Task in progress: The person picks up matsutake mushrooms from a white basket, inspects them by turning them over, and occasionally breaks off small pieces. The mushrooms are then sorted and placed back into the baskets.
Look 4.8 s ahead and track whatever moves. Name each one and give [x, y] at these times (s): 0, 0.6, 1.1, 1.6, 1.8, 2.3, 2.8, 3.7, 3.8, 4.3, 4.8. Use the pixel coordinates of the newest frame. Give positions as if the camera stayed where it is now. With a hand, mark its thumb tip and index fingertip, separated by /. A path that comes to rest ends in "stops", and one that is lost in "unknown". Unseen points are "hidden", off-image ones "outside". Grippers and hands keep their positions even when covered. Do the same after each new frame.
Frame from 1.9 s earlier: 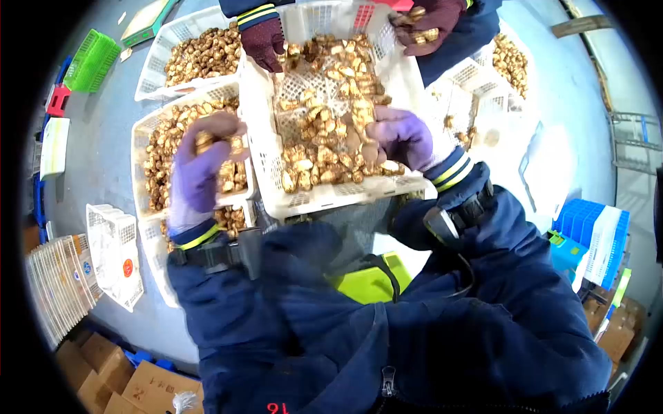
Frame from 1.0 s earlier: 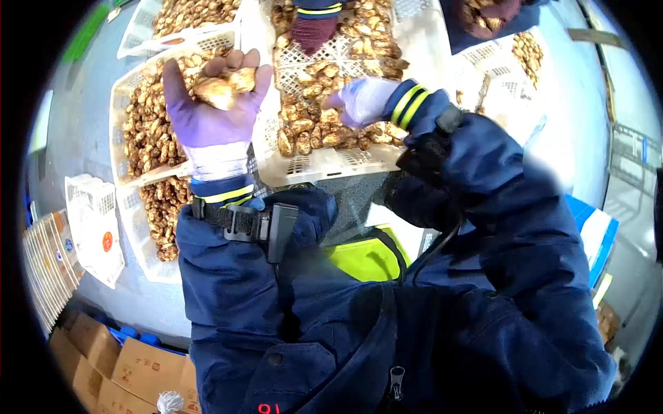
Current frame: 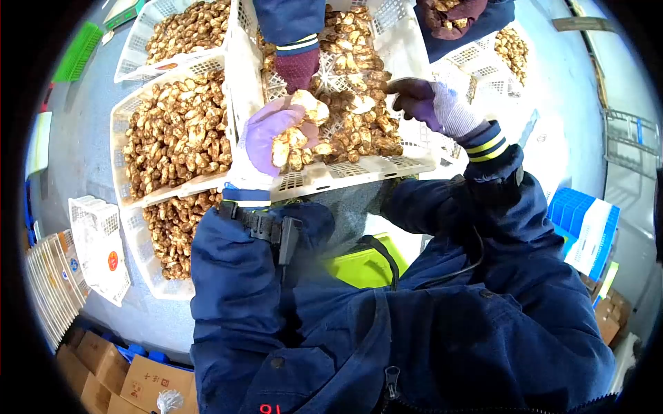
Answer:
handful of matsutake mushrooms: [298, 132] [268, 108] [158, 124] hidden hidden hidden hidden hidden hidden hidden hidden
pale stubby matsutake mushroom: hidden hidden hidden [297, 109] [232, 102] [217, 112] [217, 107] [242, 123] [252, 119] [225, 118] hidden
long pale matsutake mushroom: hidden hidden hidden hidden hidden hidden hidden [292, 55] [266, 66] [222, 89] hidden
light brown matsutake mushroom: hidden hidden hidden hidden hidden hidden hidden hidden hidden [293, 100] [199, 68]
left hand: [290, 113]/[303, 107] [247, 98]/[270, 84] [142, 139]/[181, 100] [264, 89]/[281, 76] [208, 95]/[228, 67] [201, 95]/[222, 82] [189, 94]/[217, 86] [234, 96]/[248, 83] [243, 92]/[262, 81] [217, 90]/[228, 76] [135, 143]/[171, 107]
right hand: [399, 101]/[386, 92] [363, 147]/[359, 128] [352, 93]/[350, 82] [299, 68]/[298, 71] [328, 104]/[334, 92] [340, 68]/[323, 56] [306, 113]/[313, 100] [305, 63]/[292, 59] [270, 73]/[259, 56] [307, 117]/[310, 109] [232, 46]/[237, 52]

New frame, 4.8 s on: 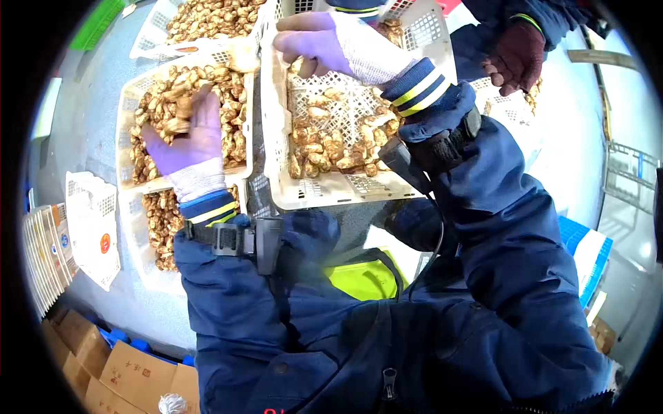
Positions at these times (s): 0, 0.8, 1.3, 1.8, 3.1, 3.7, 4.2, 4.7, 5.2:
brown-capped matsutake mushroom: hidden hidden hidden hidden hidden [349, 163] [350, 148] [460, 155] hidden
left hand: [150, 125]/[194, 92] [181, 102]/[214, 80] [182, 103]/[212, 81] [277, 90]/[290, 74] [272, 79]/[288, 75] [307, 93]/[316, 90] [299, 93]/[309, 92] [354, 89]/[359, 90] [409, 174]/[417, 161]
right hand: [286, 39]/[285, 47] [324, 153]/[306, 146] [319, 138]/[301, 129] [310, 88]/[304, 67] [319, 171]/[309, 166] [361, 163]/[338, 155] [360, 148]/[346, 143] [470, 153]/[450, 133] [545, 156]/[549, 141]

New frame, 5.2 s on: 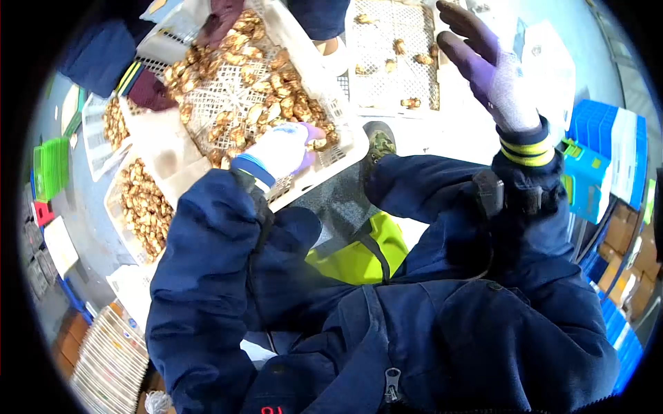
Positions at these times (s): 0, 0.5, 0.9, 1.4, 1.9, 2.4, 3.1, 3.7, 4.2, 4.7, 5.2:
small handful of matsutake mushrooms: hidden [252, 127] [263, 121] [279, 113] [215, 153] [130, 202] hidden hidden hidden hidden hidden
pale matsutake mushroom: hidden hidden hidden hidden hidden hidden [191, 232] [206, 208] [191, 211] [155, 245] hidden
left hand: [311, 156]/[318, 134] [243, 112]/[252, 109] [317, 107]/[302, 90] [294, 116]/[298, 95] [216, 153]/[222, 129] [134, 204]/[134, 188] [153, 200]/[189, 175] [181, 179]/[204, 165] [175, 179]/[187, 169] [303, 243]/[305, 235] [199, 191]/[213, 178]
right hand: [445, 36]/[445, 10] [456, 61]/[443, 34] [415, 56]/[405, 35] [394, 57]/[383, 38] [331, 77]/[325, 59] [304, 127]/[299, 117] [300, 124]/[301, 117] [304, 134]/[303, 124] [273, 118]/[271, 108] [151, 188]/[162, 152] [269, 130]/[277, 123]

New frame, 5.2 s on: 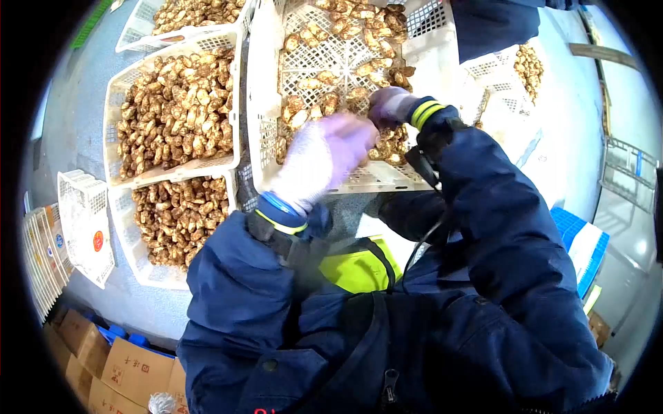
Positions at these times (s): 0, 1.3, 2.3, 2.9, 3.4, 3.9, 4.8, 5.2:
small pale matsutake mushroom: hidden hidden hidden [268, 107] [288, 118] [245, 113] [301, 120] [318, 125]
thick matsutake mushroom: hidden hidden hidden [327, 130] [337, 94] [250, 87] [332, 95] [352, 104]
left hand: [360, 130]/[373, 130] [307, 86]/[328, 72] [242, 66]/[276, 62] [270, 75]/[278, 67] [286, 84]/[301, 63] [228, 62]/[272, 47] [301, 75]/[327, 65] [354, 132]/[351, 78]
right hand: [371, 120]/[378, 118] [382, 69]/[383, 50] [397, 90]/[399, 78] [338, 124]/[317, 112] [358, 97]/[323, 78] [339, 144]/[319, 138] [416, 106]/[389, 79] [401, 107]/[378, 84]

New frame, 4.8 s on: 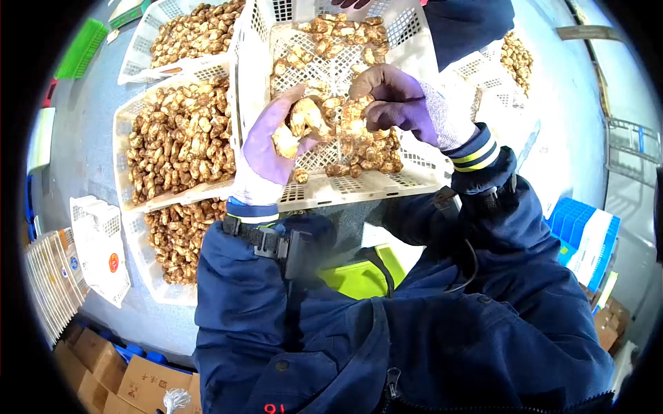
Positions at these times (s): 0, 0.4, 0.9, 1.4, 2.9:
small pale matsutake mushroom: [285, 142] [300, 145] [295, 149] hidden hidden
thick matsutake mushroom: [308, 117] [326, 123] [307, 125] hidden hidden
mottled brown matsutake mushroom: [355, 117] [353, 118] [329, 134] hidden hidden
left hand: [279, 103]/[303, 90] [333, 147]/[324, 99] [305, 127]/[304, 105] [145, 146]/[134, 142] [171, 124]/[162, 106]
right hand: [381, 116]/[355, 96] [370, 119]/[348, 101] [375, 93]/[357, 75] [378, 98]/[362, 85] [380, 105]/[373, 95]

